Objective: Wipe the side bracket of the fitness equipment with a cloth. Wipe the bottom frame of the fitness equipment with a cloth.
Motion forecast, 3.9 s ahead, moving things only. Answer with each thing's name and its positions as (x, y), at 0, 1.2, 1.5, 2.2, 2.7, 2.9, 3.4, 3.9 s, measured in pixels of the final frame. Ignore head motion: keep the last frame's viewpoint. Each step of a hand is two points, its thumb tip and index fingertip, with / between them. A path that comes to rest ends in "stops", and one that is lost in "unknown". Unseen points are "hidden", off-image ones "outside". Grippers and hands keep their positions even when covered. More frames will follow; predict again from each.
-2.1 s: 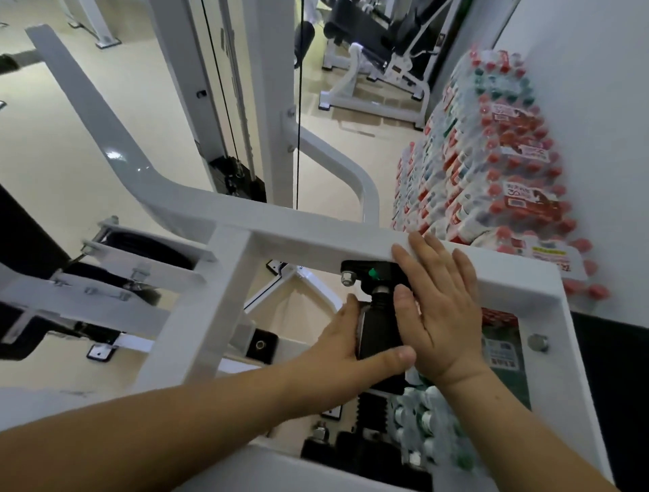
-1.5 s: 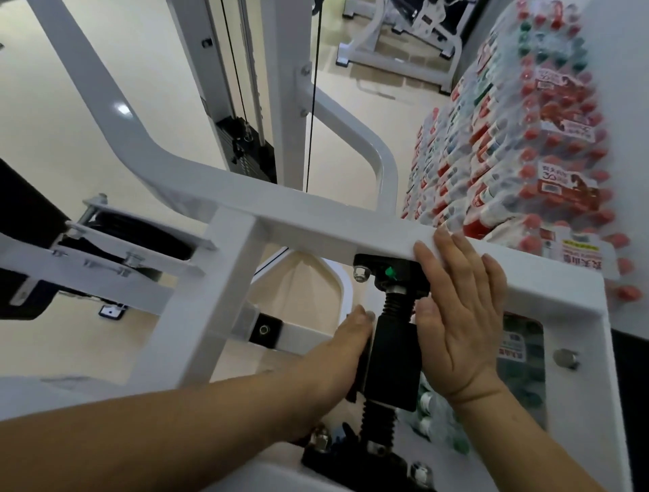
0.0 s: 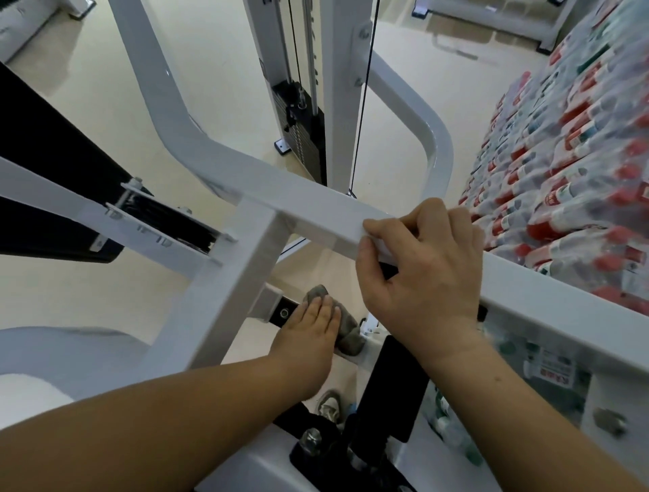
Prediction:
gray cleaning cloth: (339, 322) (346, 312) (335, 307) (361, 356) (319, 349) (290, 333) (298, 334) outside
left hand: (325, 344)/(337, 299) (352, 328)/(342, 318) (326, 326)/(327, 320) (352, 350)/(374, 330) (317, 325)/(332, 292) (283, 309)/(294, 279) (295, 339)/(326, 293) outside
right hand: (374, 233)/(379, 227) (373, 234)/(376, 223) (372, 234)/(375, 223) (370, 232)/(377, 221) (335, 286)/(331, 270) (296, 299)/(297, 288) (303, 290)/(309, 287) outside

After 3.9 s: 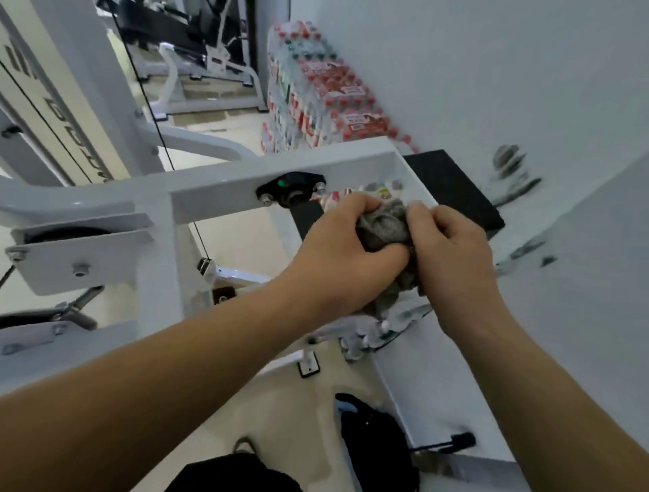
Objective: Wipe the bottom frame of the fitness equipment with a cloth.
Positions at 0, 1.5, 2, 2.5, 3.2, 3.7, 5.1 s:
gray cleaning cloth: (387, 246) (277, 318) (285, 327) (285, 316) (286, 337) (293, 351) (302, 371)
left hand: (404, 245)/(395, 215) (296, 318)/(294, 299) (300, 322)/(294, 304) (299, 314)/(292, 294) (306, 342)/(296, 321) (302, 353)/(298, 335) (298, 365)/(301, 358)
right hand: (412, 205)/(414, 246) (317, 314)/(312, 301) (309, 318)/(320, 299) (311, 314)/(314, 302) (309, 341)/(313, 328) (310, 362)/(309, 349) (309, 365)/(310, 356)

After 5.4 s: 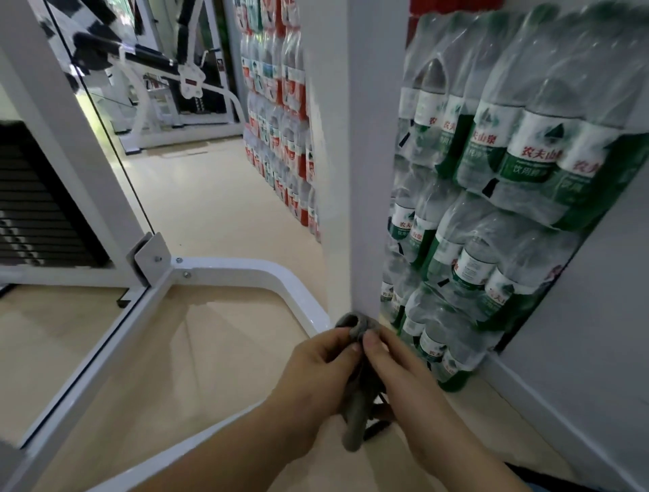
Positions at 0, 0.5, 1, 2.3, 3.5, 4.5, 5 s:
gray cleaning cloth: (360, 377) (371, 239) (370, 150) outside hidden (349, 237) (355, 358)
left hand: (358, 347)/(377, 345) (332, 238)/(321, 214) (303, 207)/(302, 193) outside unknown
right hand: (365, 332)/(350, 326) (367, 254)/(388, 210) (340, 180)/(376, 103) outside unknown

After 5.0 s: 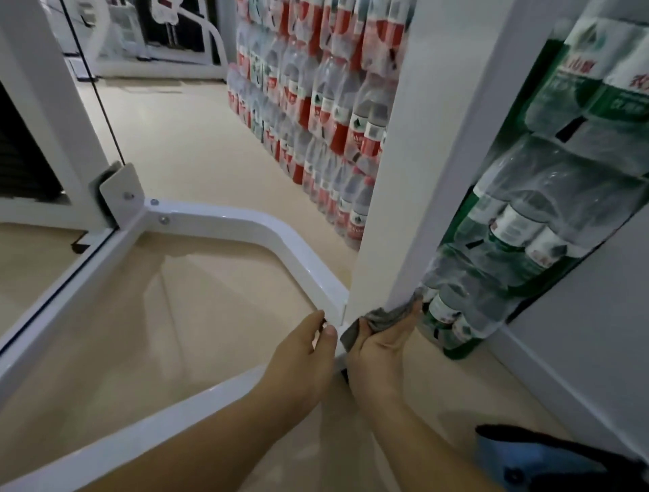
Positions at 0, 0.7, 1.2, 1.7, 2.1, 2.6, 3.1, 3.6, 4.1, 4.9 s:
gray cleaning cloth: (379, 320) (393, 371) (350, 412) (313, 353) (309, 355) (310, 347) (316, 344) (133, 445) (171, 419) (248, 411)
left hand: (326, 324)/(324, 307) (315, 381)/(316, 350) (358, 400)/(372, 360) (334, 363)/(328, 334) (338, 378)/(344, 346) (350, 367)/(348, 325) (347, 354)/(346, 322) (172, 465)/(182, 406) (211, 412)/(218, 377) (274, 415)/(291, 386)
right hand: (366, 315)/(419, 293) (364, 387)/(383, 357) (348, 353)/(323, 366) (372, 354)/(381, 386) (362, 346)/(360, 379) (354, 349)/(341, 336) (354, 373)/(355, 345) (218, 400)/(229, 367) (232, 401)/(229, 370) (319, 381)/(313, 387)

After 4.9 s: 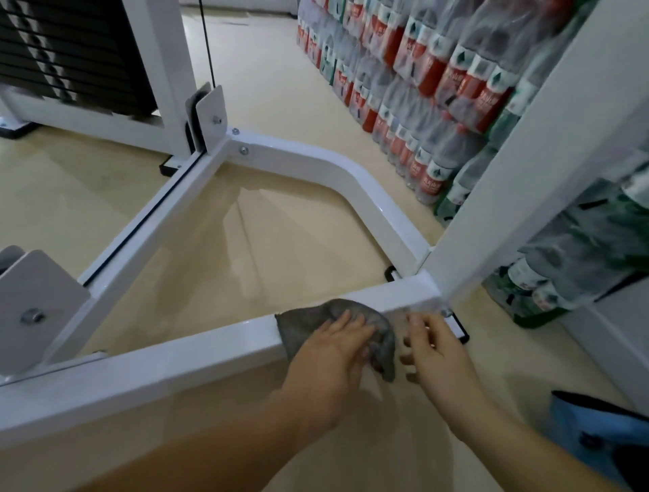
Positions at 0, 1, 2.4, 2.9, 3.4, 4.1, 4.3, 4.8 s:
gray cleaning cloth: (337, 331) (401, 315) (368, 326) (265, 351) (76, 395) outside outside (18, 369)
left hand: (366, 337)/(376, 316) (339, 331)/(333, 289) (175, 381)/(179, 341) (47, 413)/(71, 385) outside outside outside outside
right hand: (409, 315)/(399, 320) (396, 296)/(428, 308) (348, 299)/(390, 318) unknown

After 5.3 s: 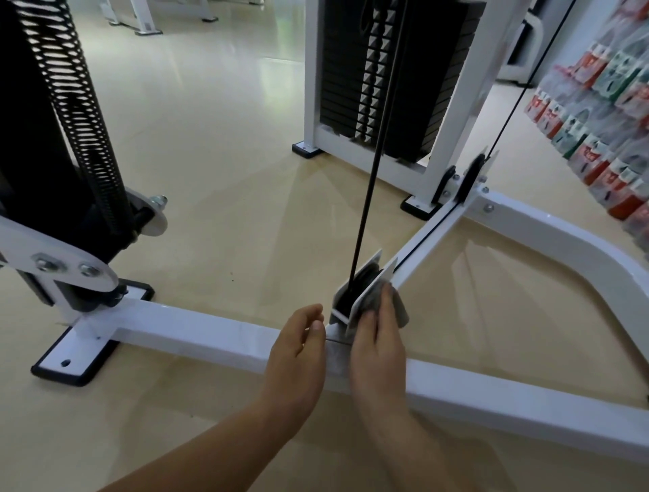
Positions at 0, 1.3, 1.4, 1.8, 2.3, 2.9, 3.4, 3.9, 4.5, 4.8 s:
gray cleaning cloth: (381, 306) (400, 343) (417, 348) (315, 343) (196, 323) (144, 330) (285, 382) (393, 404) (415, 403) (439, 405)
left hand: (313, 320)/(323, 306) (435, 413)/(440, 359) (425, 412)/(447, 364) (307, 399)/(321, 348) (205, 344)/(214, 305) (199, 338)/(165, 319) (297, 363)/(257, 365) (394, 376)/(349, 389) (398, 394)/(390, 397) (440, 415)/(436, 390)
right hand: (370, 306)/(387, 274) (468, 383)/(450, 366) (460, 375)/(445, 364) (312, 367)/(299, 358) (223, 321)/(223, 313) (253, 326)/(245, 315) (411, 387)/(397, 368) (459, 412)/(450, 384) (450, 402)/(442, 384) (489, 414)/(472, 357)

